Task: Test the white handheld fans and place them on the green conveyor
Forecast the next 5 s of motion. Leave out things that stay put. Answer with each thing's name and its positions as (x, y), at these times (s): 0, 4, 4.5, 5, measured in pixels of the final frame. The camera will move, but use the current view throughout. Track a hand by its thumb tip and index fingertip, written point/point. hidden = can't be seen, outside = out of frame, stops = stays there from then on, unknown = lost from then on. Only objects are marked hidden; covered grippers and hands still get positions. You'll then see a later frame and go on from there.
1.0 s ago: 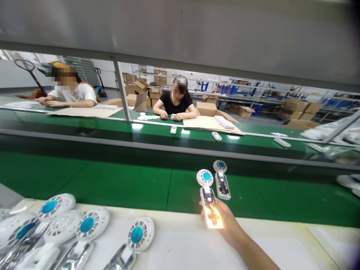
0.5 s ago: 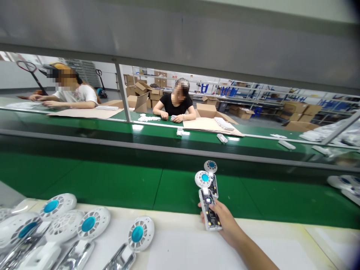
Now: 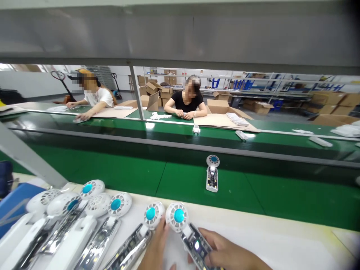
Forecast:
white handheld fan: (191, 240) (133, 267) stops
white handheld fan: (212, 174) (209, 203) (208, 202) (206, 212)
right hand: (204, 267)/(187, 242) (208, 204)/(206, 192) (207, 204)/(206, 191) (209, 220)/(203, 196)

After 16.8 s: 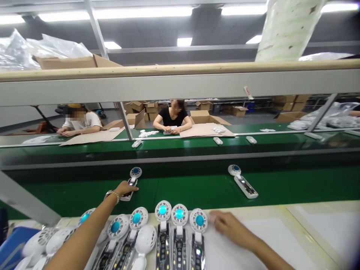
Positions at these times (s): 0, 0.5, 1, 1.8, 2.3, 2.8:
white handheld fan: (132, 184) (132, 189) (130, 224) (131, 223) stops
white handheld fan: (243, 182) (230, 185) (228, 228) (234, 223) (233, 222) (230, 222)
left hand: (138, 188)/(131, 187) (140, 188)/(142, 187) (139, 218)/(140, 210) (140, 223)/(139, 210) (140, 224)/(141, 208) (141, 228)/(139, 208)
right hand: (211, 217)/(207, 216) (228, 190)/(235, 194) (236, 222)/(233, 211) (242, 224)/(240, 213) (241, 225)/(241, 212) (240, 227)/(239, 211)

